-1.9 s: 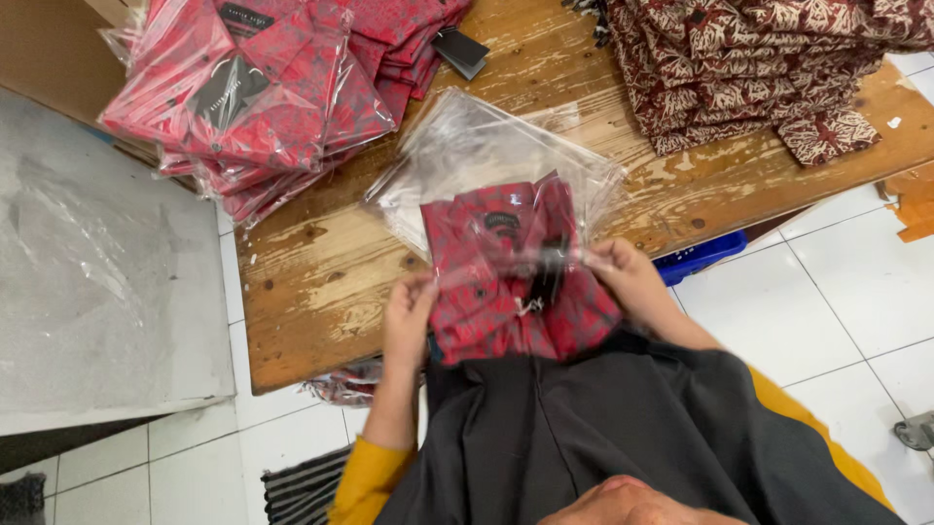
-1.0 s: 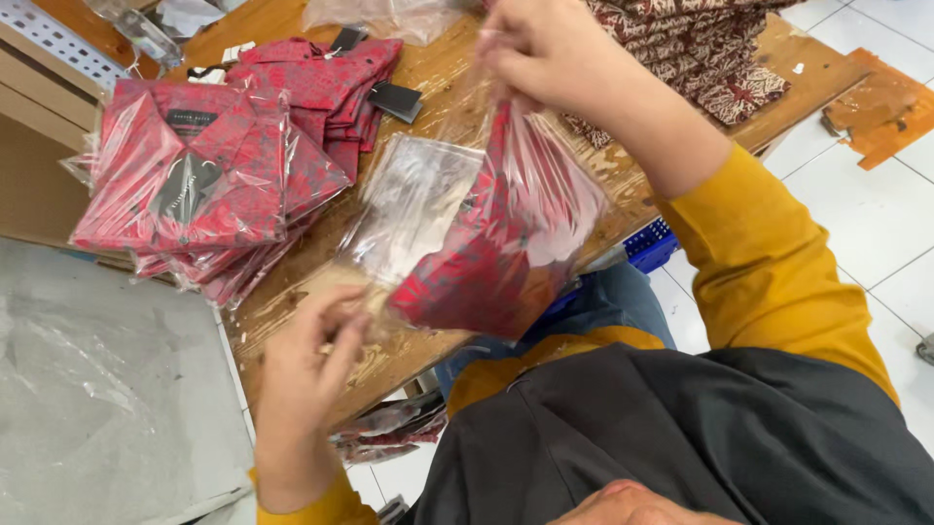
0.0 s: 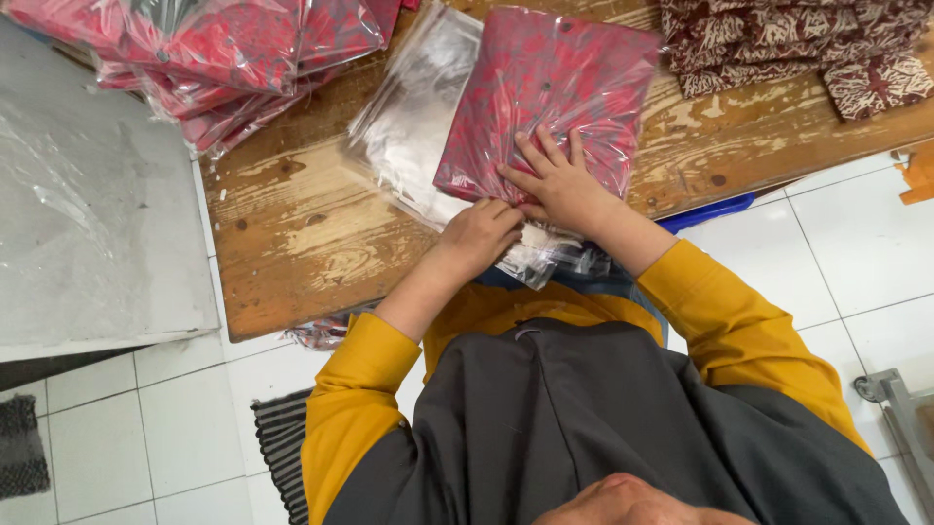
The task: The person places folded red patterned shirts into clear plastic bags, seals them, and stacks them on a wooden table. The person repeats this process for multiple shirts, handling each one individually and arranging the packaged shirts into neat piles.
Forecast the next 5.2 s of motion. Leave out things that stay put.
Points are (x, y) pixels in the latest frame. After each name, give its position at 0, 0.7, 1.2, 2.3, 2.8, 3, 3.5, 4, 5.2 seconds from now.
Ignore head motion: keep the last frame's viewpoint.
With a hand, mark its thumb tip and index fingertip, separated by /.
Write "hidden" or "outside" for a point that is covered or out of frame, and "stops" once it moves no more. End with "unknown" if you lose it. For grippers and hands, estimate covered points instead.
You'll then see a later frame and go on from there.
red patterned shirt in clear bag: (552, 109) (535, 113) (533, 117) (543, 134) (542, 136) (536, 136) (509, 93) (297, 296) (257, 326)
left hand: (517, 244)/(514, 233) (499, 270)/(504, 260) (497, 250)/(492, 243) (461, 273)/(469, 239) (450, 226)/(450, 215) (452, 217)/(440, 204) (478, 194)/(461, 153) (230, 372)/(213, 369) unknown
right hand: (518, 214)/(500, 168) (521, 214)/(499, 168) (519, 215)/(499, 170) (549, 250)/(527, 191) (642, 203)/(636, 210) (626, 199)/(637, 196) (581, 171)/(599, 134) (505, 202)/(504, 158) (607, 139)/(601, 131)

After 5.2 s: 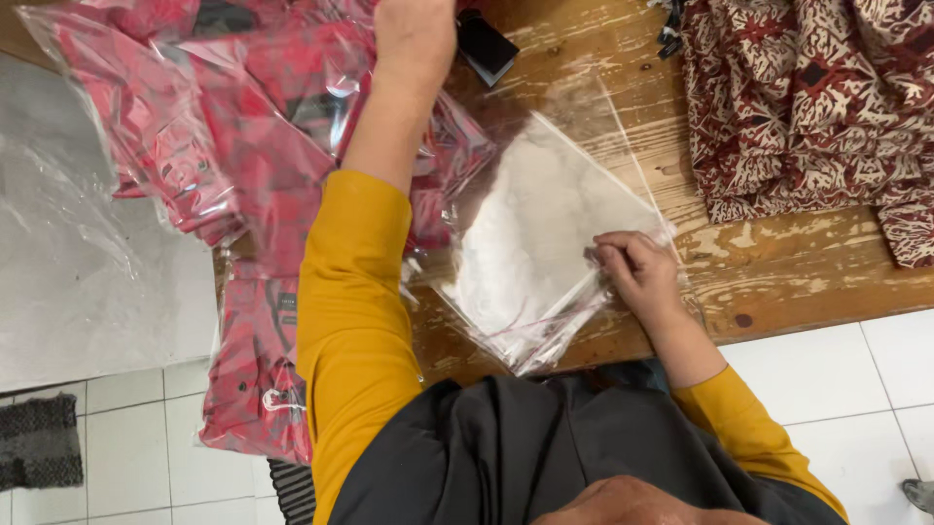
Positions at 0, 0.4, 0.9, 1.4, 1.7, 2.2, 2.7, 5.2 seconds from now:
red patterned shirt in clear bag: (263, 362) (263, 362) (322, 364) (127, 391) (396, 288) (443, 290) (439, 287) (372, 288)
red patterned shirt in clear bag: (285, 131) (399, 236) (393, 236) (410, 259) hidden hidden hidden hidden
right hand: (610, 249)/(606, 239) (634, 246)/(647, 217) (481, 296)/(488, 252) (445, 281)/(433, 254) (463, 257)/(436, 269) (482, 278)/(474, 246) (351, 408)/(335, 385) (469, 184)/(479, 171)

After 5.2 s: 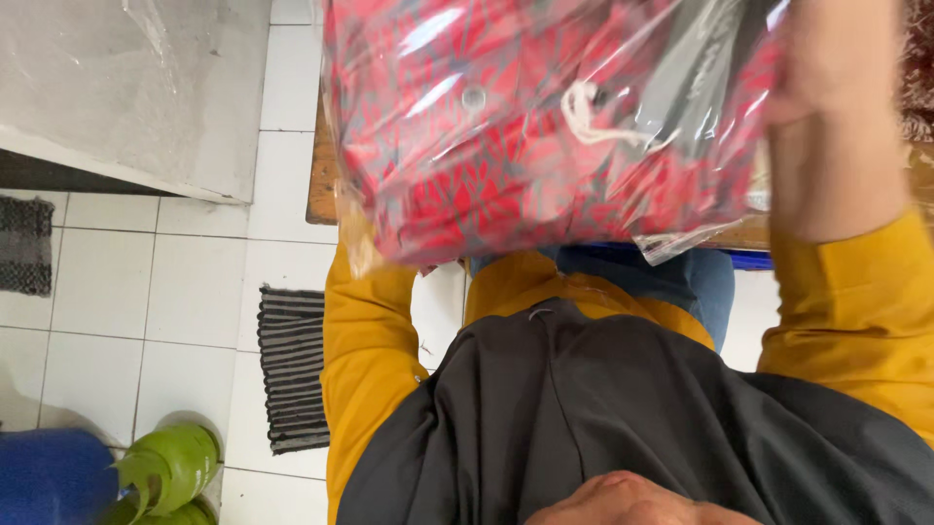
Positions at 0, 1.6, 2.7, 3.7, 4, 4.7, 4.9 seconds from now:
red patterned shirt in clear bag: (547, 117) (537, 159) hidden hidden hidden hidden hidden
red patterned shirt in clear bag: hidden outside (507, 116) (524, 113) (524, 113) hidden hidden
red patterned shirt in clear bag: hidden hidden hidden outside outside (495, 105) (502, 92)
left hand: (460, 93)/(456, 76) outside (398, 131)/(402, 105) outside outside (382, 154)/(371, 120) (404, 168)/(401, 136)
right hand: (704, 22)/(713, 14) outside (648, 67)/(597, 88) (531, 204)/(506, 141) (537, 168)/(517, 111) (596, 60)/(586, 31) (620, 61)/(600, 45)

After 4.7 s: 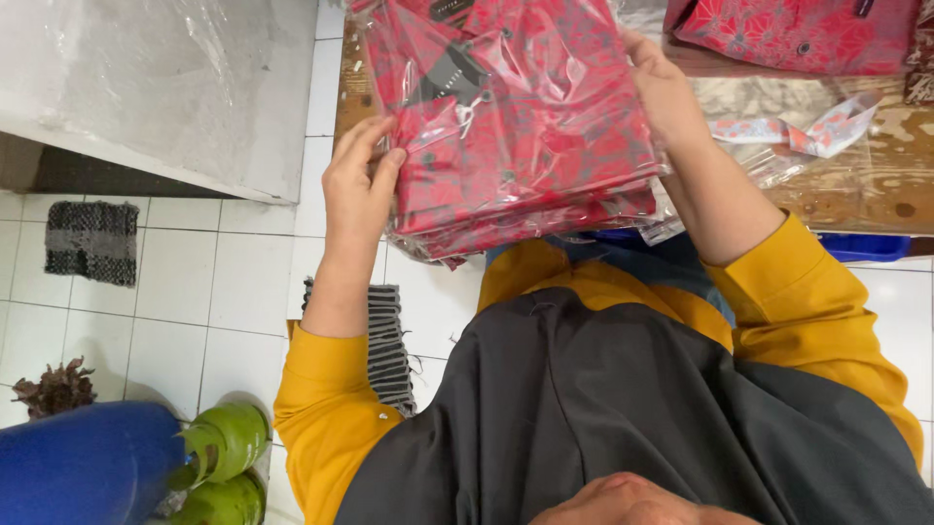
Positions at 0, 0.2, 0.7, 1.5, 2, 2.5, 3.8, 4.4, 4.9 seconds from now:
red patterned shirt in clear bag: (511, 102) (518, 89) (531, 79) (531, 79) hidden hidden hidden hidden hidden
red patterned shirt in clear bag: hidden hidden outside outside (532, 97) (568, 62) (586, 68) (570, 71) (549, 98)
left hand: (401, 153)/(391, 120) (422, 166)/(419, 135) outside outside (465, 165)/(505, 135) outside outside outside outside
right hand: (617, 54)/(608, 26) (640, 54)/(621, 39) (549, 192)/(520, 126) (562, 197)/(534, 132) (639, 25)/(612, 40) (662, 4)/outside (674, 5)/outside (658, 13)/outside (624, 32)/outside

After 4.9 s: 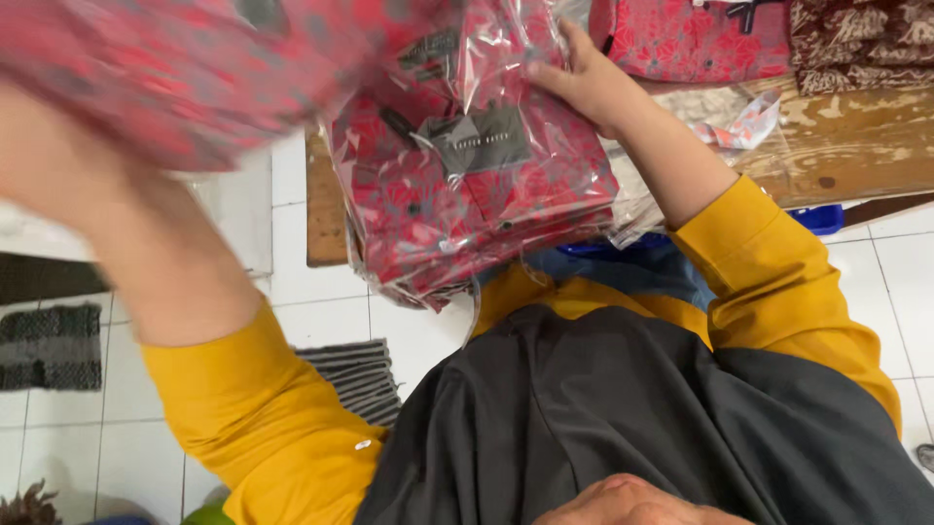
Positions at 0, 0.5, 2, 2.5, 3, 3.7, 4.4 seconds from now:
white and orange fabric strip: (737, 128) (737, 128) (671, 134) (584, 7) outside (422, 103) (479, 33)
red patterned shirt in clear bag: (204, 58) (462, 132) (454, 152) (454, 152) (454, 152) (443, 173) (467, 144)
left hand: (40, 7)/(26, 21) (325, 142)/(307, 125) (110, 254)/(115, 254) (221, 21)/(237, 21) outside (369, 97)/(365, 86) (479, 28)/outside
right hand: (529, 80)/(548, 25) (580, 46)/(555, 57) unknown

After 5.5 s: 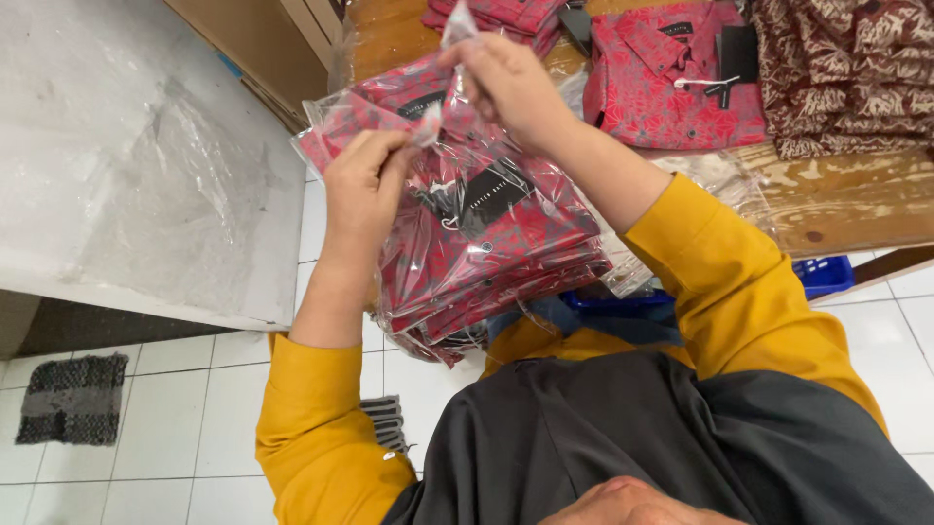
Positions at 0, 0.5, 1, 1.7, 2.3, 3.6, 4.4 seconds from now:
white and orange fabric strip: (438, 109) (448, 126) (444, 151) (427, 190) (426, 160) (400, 164) (416, 185)
left hand: (423, 161)/(421, 150) (410, 159)/(413, 130) (415, 153)/(407, 130) (349, 204)/(356, 207) (421, 178)/(416, 167) (408, 178)/(407, 173) (411, 192)/(418, 197)
right hand: (461, 63)/(444, 77) (417, 146)/(423, 173) (433, 150)/(415, 138) (491, 158)/(499, 164) (432, 177)/(434, 164) (425, 209)/(427, 199) (425, 206)/(428, 191)

